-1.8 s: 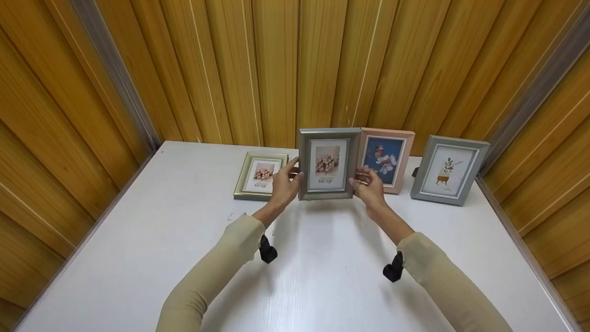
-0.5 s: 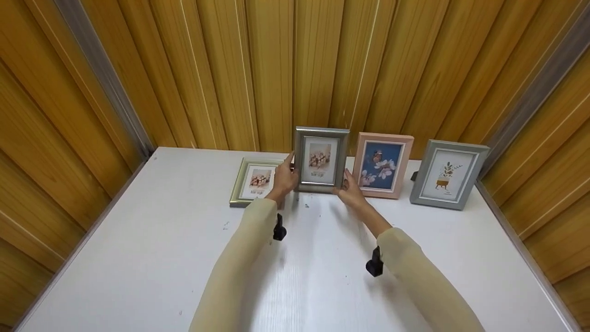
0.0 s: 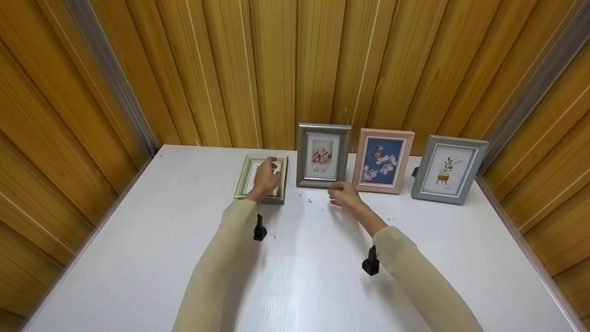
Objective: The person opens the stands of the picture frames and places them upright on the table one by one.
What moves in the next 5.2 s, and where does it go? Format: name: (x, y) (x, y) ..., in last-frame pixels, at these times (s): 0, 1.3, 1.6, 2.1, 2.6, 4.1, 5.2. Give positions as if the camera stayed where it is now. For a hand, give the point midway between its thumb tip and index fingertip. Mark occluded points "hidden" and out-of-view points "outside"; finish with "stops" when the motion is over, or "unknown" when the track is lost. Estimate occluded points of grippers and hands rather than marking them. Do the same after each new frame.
pale gold picture frame with tulip photo: (262, 179) (264, 178) (266, 183) (261, 179) (265, 170) (331, 161) (339, 162)
left hand: (283, 168) (246, 181) (245, 191) (243, 195) (248, 187) (313, 178) (341, 179)
right hand: (335, 191) (289, 194) (294, 194) (295, 193) (303, 188) (358, 176) (344, 183)

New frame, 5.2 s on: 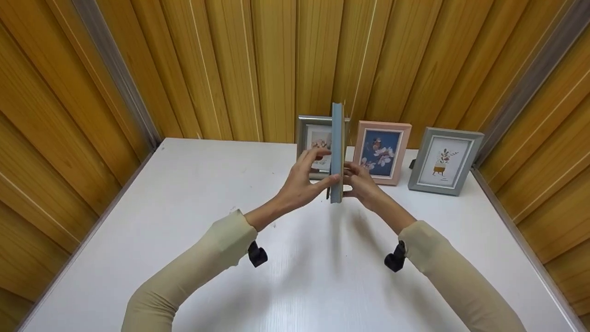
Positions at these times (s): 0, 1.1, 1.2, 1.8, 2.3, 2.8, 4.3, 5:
pale gold picture frame with tulip photo: (337, 152) (341, 156) (340, 156) (345, 157) (344, 156) (338, 157) (306, 167) (275, 164)
left hand: (340, 167) (340, 188) (340, 188) (326, 180) (324, 178) (319, 168) (284, 168) (256, 167)
right hand: (342, 173) (340, 181) (340, 182) (338, 178) (341, 179) (347, 177) (339, 177) (308, 172)

